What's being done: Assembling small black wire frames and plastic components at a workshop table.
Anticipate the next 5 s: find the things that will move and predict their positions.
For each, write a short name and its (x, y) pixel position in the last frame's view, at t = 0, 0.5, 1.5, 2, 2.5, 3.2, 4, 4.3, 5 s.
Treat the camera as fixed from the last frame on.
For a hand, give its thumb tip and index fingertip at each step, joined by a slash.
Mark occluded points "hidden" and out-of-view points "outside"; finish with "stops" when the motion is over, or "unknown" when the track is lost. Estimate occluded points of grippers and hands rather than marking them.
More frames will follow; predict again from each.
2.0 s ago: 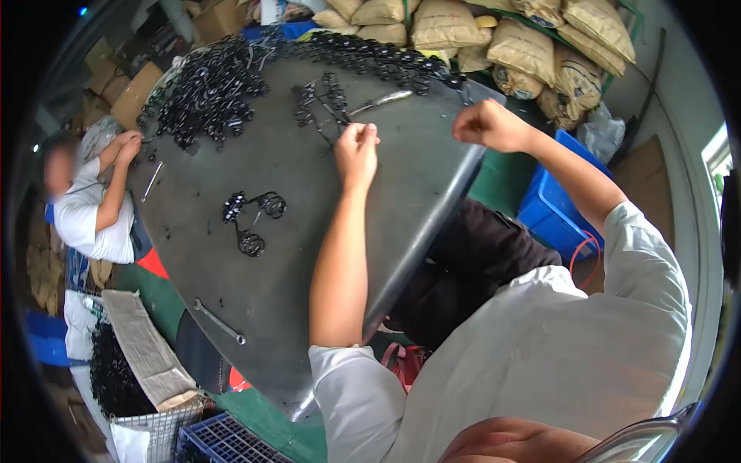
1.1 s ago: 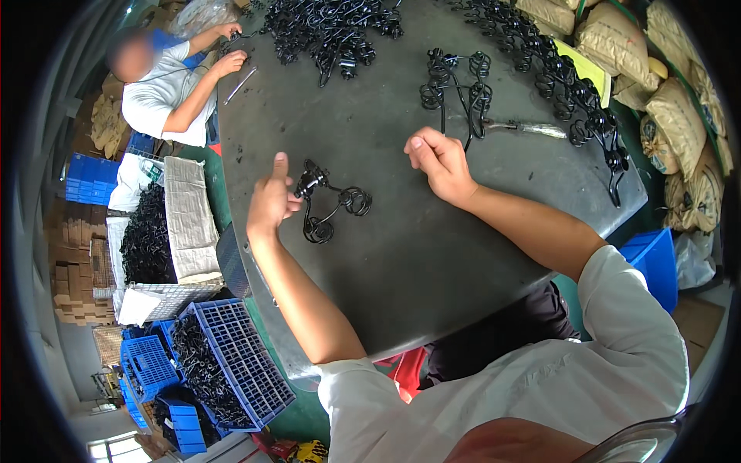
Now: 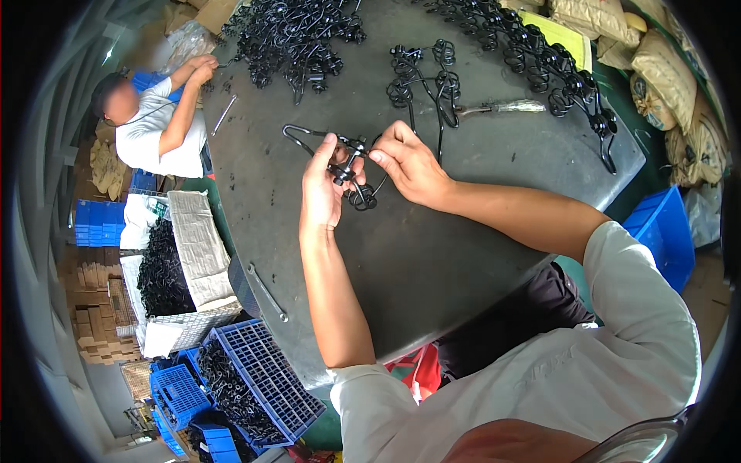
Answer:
black coiled wire frame with fitted clamp: (345, 166) (343, 167) (286, 200) (254, 187) (246, 183) stops
black wire frame with two coil springs: (432, 75) (432, 75) (432, 75) (432, 75) (432, 75) (432, 75) (424, 88) (452, 95) (360, 158)
black wire frame with two coil springs: (425, 108) (425, 108) (425, 108) (425, 108) (425, 108) (425, 108) (447, 109) (459, 72) (389, 203)
left hand: (328, 135)/(342, 156) (323, 140)/(335, 156) (264, 190)/(262, 209) (260, 194)/(237, 206) (236, 216)/(228, 219) (273, 182)/(275, 193) (272, 180)/(276, 191) (271, 178)/(273, 190) (343, 150)/(342, 159)
right hand: (374, 158)/(376, 154) (370, 160)/(379, 158) (369, 189)/(366, 174) (367, 193)/(368, 188) (368, 194)/(369, 190) (379, 200)/(382, 196) (445, 98)/(444, 88) (460, 52)/(462, 64) (406, 187)/(382, 177)

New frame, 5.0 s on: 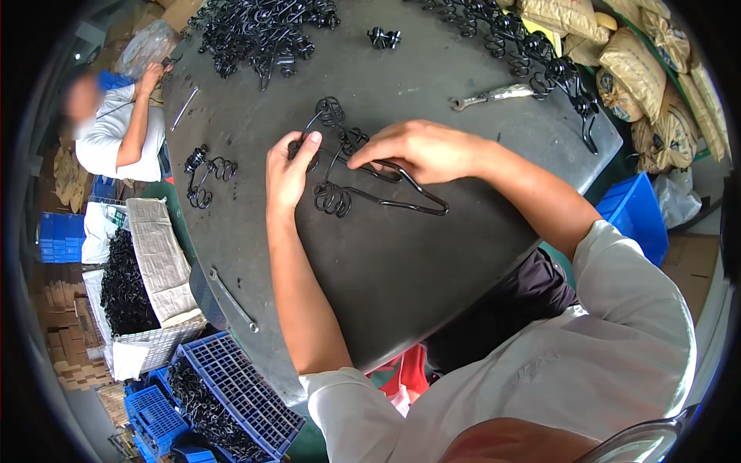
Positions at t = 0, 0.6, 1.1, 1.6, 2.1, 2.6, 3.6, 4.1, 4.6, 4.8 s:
black wire frame with two coil springs: (333, 141) (313, 143) (286, 137) (314, 140) (337, 160) (350, 159) (356, 146) (352, 173) (350, 192) (343, 184)
black wire frame with two coil springs: (370, 185) (363, 180) (385, 156) (374, 172) (374, 141) (384, 113) (394, 95) (404, 90) (399, 125) (392, 123)
left hand: (315, 133)/(312, 145) (279, 142)/(289, 149) (245, 153)/(259, 152) (267, 139)/(284, 150) (292, 136)/(302, 154) (295, 125)/(314, 142) (297, 129)/(319, 142) (298, 139)/(312, 160) (310, 156)/(312, 169) (300, 154)/(294, 166)
right hand: (387, 169)/(361, 156) (393, 196)/(380, 158) (410, 164)/(383, 113) (405, 169)/(384, 125) (405, 147)/(391, 118) (413, 121)/(395, 109) (422, 93)/(418, 100) (426, 76)/(417, 95) (414, 114)/(422, 129) (397, 109)/(408, 138)

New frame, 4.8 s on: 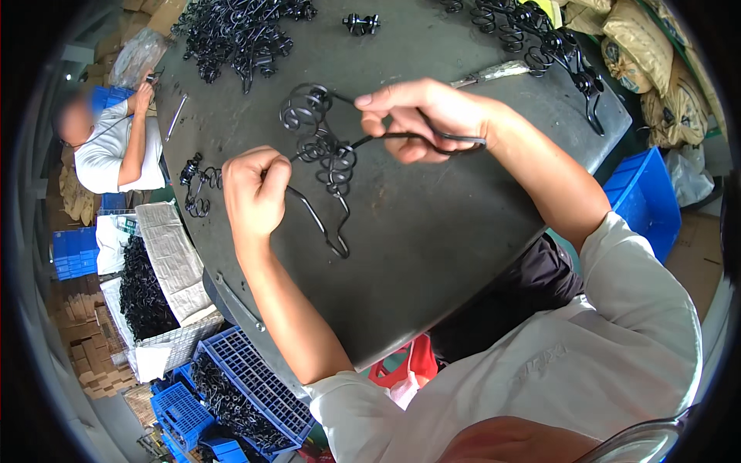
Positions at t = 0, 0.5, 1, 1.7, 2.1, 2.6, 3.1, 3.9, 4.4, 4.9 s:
black wire frame with two coil springs: (321, 194) (309, 161) (289, 163) (311, 164) (324, 182) (335, 172) stops
black wire frame with two coil springs: (365, 125) (341, 134) (394, 62) (428, 31) (436, 35) stops
small black clamp with bolt: (361, 23) (361, 23) (361, 23) (361, 23) (361, 23) (361, 23) (307, 59) (275, 125) (264, 135) (275, 149)
left hand: (280, 164)/(277, 175) (241, 150)/(256, 166) (230, 155)/(247, 172) (274, 151)/(291, 150) (270, 178)/(273, 202) (303, 145)/(307, 172) (295, 138)/(306, 158) (263, 145)/(268, 135) (256, 140)/(267, 140) (252, 152)/(271, 156)
right hand: (368, 109)/(385, 138) (353, 114)/(413, 163) (386, 53)/(432, 75) (403, 50)/(424, 30) (374, 135)/(351, 110) (369, 80)/(367, 64) (312, 59)/(306, 47) (295, 133)/(274, 119) (275, 124)/(277, 119) (271, 137)/(292, 142)

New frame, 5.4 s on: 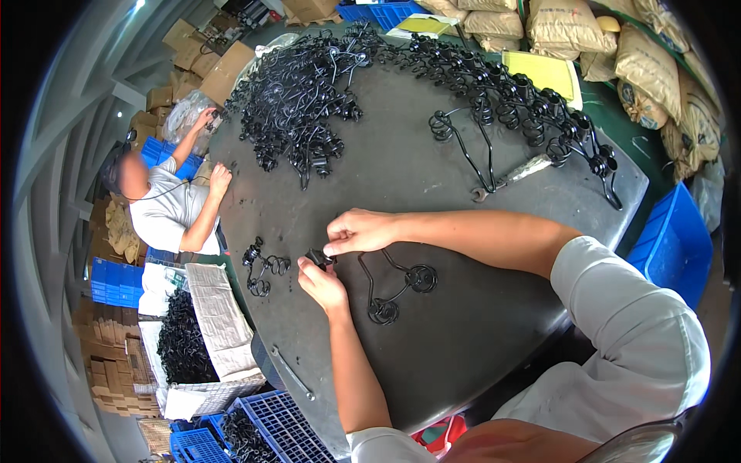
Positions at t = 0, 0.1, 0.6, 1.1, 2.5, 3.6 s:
left hand: (297, 256)/(323, 263) (298, 258)/(322, 263) (299, 253)/(323, 259) (299, 254)/(324, 259) (287, 263)/(308, 256) (293, 253)/(318, 253)
right hand: (330, 252)/(343, 247) (331, 253)/(345, 248) (339, 254)/(347, 247) (326, 241)/(347, 243) (343, 240)/(339, 234) (335, 252)/(319, 232)

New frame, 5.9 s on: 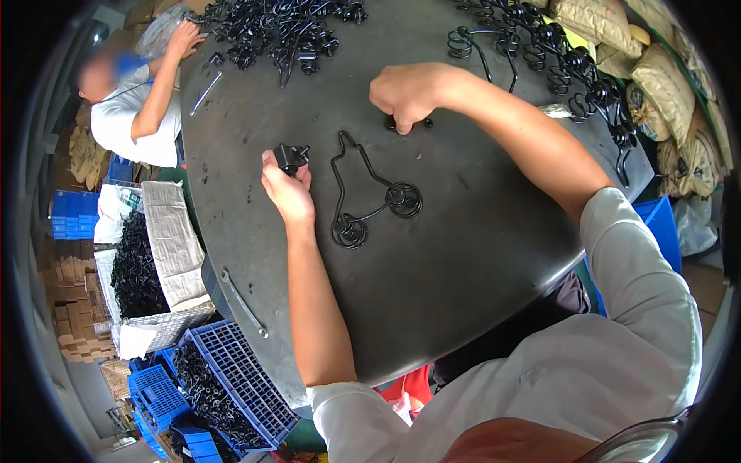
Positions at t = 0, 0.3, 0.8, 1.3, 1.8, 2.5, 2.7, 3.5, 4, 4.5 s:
black wire frame with two coil springs: (367, 194) (367, 194) (367, 194) (367, 194) (367, 194) (367, 194) (367, 194) (367, 194) (376, 207) (416, 260)
small black clamp with bolt: (289, 157) (294, 157) (318, 145) (324, 133) (344, 140) (342, 149) (342, 153) (342, 150) (342, 158) (370, 198)
small round black clamp plate: (397, 123) (422, 135) stops
left hand: (263, 151)/(292, 157) (265, 151)/(295, 156) (295, 143)/(323, 130) (307, 143)/(311, 133) (337, 159)/(330, 140) (332, 169)/(332, 156) (334, 176)/(333, 160) (354, 174)/(341, 149) (344, 185)/(336, 164) (342, 219)/(362, 206)
right hand: (407, 128)/(406, 108) (387, 133)/(387, 118) (326, 149)/(310, 129) (334, 132)/(318, 119) (353, 142)/(342, 131) (353, 154)/(343, 140) (354, 159)/(341, 144) (354, 157)/(338, 143) (353, 163)/(339, 150) (394, 206)/(369, 194)

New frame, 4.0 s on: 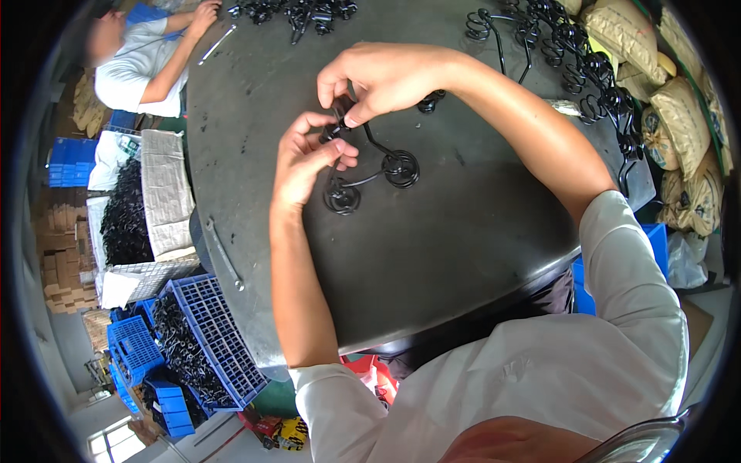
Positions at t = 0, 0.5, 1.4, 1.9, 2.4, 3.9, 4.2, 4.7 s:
black wire frame with two coil springs: (366, 164) (395, 202) (394, 218) stops
small black clamp with bolt: (342, 116) (363, 158) (374, 171) (375, 172) (373, 173) (366, 170) stops
left hand: (340, 143)/(335, 123) (332, 176)/(355, 167) (357, 192)/(351, 177) (354, 185)/(355, 171) (359, 189)/(347, 167) (346, 187)/(342, 168) (354, 187)/(351, 169) (363, 191)/(348, 171)
right hand: (352, 121)/(339, 108) (386, 168)/(363, 153) (397, 181)/(364, 164) (393, 183)/(363, 166) (390, 183)/(362, 166) (384, 178)/(354, 158) stops

